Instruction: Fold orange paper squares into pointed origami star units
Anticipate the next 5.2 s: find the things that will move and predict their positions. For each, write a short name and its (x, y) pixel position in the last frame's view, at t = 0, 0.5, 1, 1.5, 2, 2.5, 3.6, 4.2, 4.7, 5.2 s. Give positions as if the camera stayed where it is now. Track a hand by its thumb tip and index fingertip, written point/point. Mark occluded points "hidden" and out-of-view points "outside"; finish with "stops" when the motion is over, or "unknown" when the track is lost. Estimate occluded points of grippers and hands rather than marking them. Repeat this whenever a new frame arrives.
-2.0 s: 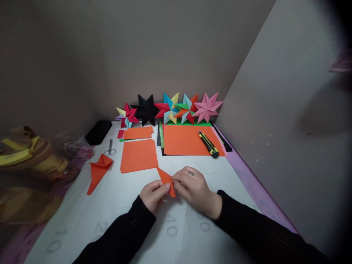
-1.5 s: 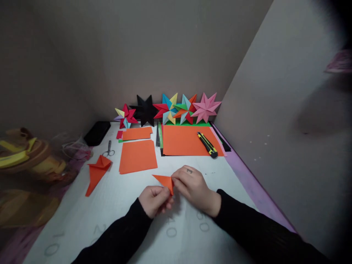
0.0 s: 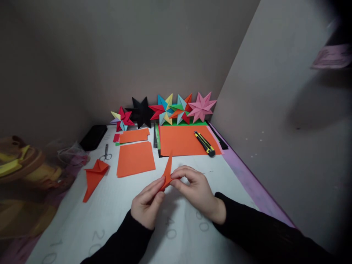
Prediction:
orange folded origami unit: (167, 175) (171, 178) (169, 177) (171, 178) (170, 180) (170, 182) (172, 185) (172, 185) (172, 189) (174, 186)
left hand: (162, 192)/(164, 181) (164, 192)/(167, 184) (161, 188)/(163, 183) (161, 190)/(165, 188) (159, 184)/(156, 184) (160, 184)/(162, 183) (163, 189)/(166, 187) (161, 187)/(165, 191) (162, 190)/(165, 196) (162, 189)/(163, 193)
right hand: (172, 180)/(172, 180) (170, 187)/(169, 190) (171, 185)/(168, 187) (169, 187)/(168, 190) (179, 166)/(185, 155) (169, 178)/(167, 183) (169, 181)/(168, 186) (168, 181)/(169, 187) (168, 188)/(168, 169) (172, 176)/(177, 165)

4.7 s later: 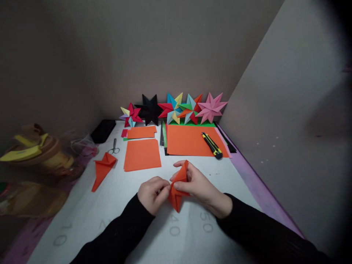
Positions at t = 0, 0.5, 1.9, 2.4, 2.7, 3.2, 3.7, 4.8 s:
orange folded origami unit: (178, 186) (181, 183) (181, 181) (177, 178) (172, 175) (169, 173) (177, 178) (178, 191)
left hand: (168, 186)/(171, 192) (168, 185)/(169, 190) (175, 188)/(173, 192) (170, 184)/(169, 192) (165, 179)/(164, 186) (162, 176)/(161, 182) (170, 185)/(165, 194) (171, 190)/(166, 203)
right hand: (175, 185)/(175, 166) (179, 174)/(185, 163) (178, 174)/(186, 164) (172, 183)/(177, 162) (175, 181)/(177, 162) (177, 176)/(176, 163) (173, 189)/(170, 188) (176, 179)/(178, 181)

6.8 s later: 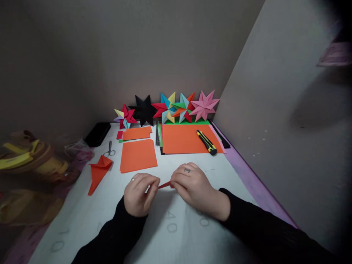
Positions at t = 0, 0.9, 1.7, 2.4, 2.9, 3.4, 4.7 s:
orange folded origami unit: (167, 185) (173, 175) (159, 172) (163, 181) (124, 167) (107, 164) (110, 162)
left hand: (157, 182)/(160, 182) (154, 177)/(155, 179) (156, 173)/(154, 183) (149, 177)/(149, 183) (119, 178)/(113, 164) unknown
right hand: (175, 182)/(172, 186) (181, 166)/(179, 173) (169, 174)/(174, 182) (169, 170)/(172, 175) (133, 156)/(135, 152) (118, 159)/(116, 154) (150, 180)/(148, 172)

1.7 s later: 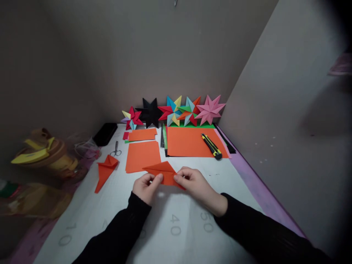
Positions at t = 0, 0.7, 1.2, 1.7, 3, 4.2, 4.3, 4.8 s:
orange folded origami unit: (164, 173) (168, 184) (129, 167) (112, 164) (116, 161) stops
orange paper square: (144, 155) (144, 155) (144, 155) (144, 155) (145, 159) (152, 173) (153, 172) (148, 174)
left hand: (162, 174)/(159, 184) (154, 178)/(154, 184) (124, 178)/(118, 164) unknown
right hand: (175, 176)/(179, 184) (174, 171)/(177, 177) (139, 157)/(141, 153) (124, 159)/(122, 154) (155, 181)/(153, 173) (168, 168)/(164, 159) (168, 172)/(163, 160) (161, 194)/(158, 168)

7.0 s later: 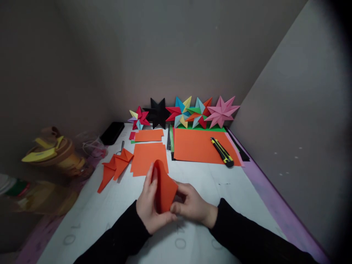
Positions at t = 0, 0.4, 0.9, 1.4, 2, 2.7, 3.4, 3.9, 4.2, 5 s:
orange paper square: (159, 186) (154, 180) (153, 166) (141, 166) (157, 187) (159, 191) (162, 194) stops
orange paper square: (167, 188) (172, 183) (186, 149) (196, 159) stops
left hand: (178, 215)/(159, 169) (165, 196)/(153, 168) (155, 177)/(149, 169) (139, 172)/(134, 165) (145, 180)/(145, 170) (142, 185)/(151, 187) (154, 203)/(158, 196) (153, 203)/(159, 196) (152, 204)/(158, 199) (153, 203)/(158, 200)
right hand: (174, 212)/(161, 180) (174, 187)/(169, 182) (197, 155)/(204, 146) (178, 176)/(176, 174) (184, 170)/(182, 160) (178, 188)/(166, 191) (175, 199)/(166, 197) (177, 198)/(165, 194) (176, 199)/(165, 196) (176, 201)/(166, 199)

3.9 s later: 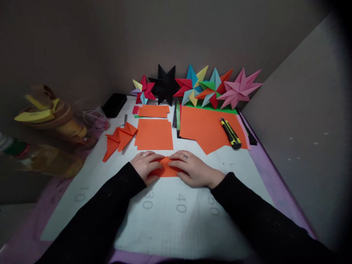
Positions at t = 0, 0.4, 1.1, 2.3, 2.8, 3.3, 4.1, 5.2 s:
left hand: (156, 174)/(162, 169) (156, 175)/(162, 171) (156, 175)/(162, 172) (157, 176)/(161, 175) (157, 176)/(161, 174) (155, 176)/(161, 174) (148, 165)/(154, 160) (138, 176)/(138, 178)
right hand: (181, 172)/(169, 167) (180, 172)/(169, 169) (180, 174)/(170, 172) (179, 175)/(171, 173) (181, 174)/(171, 172) (182, 171)/(174, 171) (175, 180)/(165, 181) (161, 172)/(149, 171)

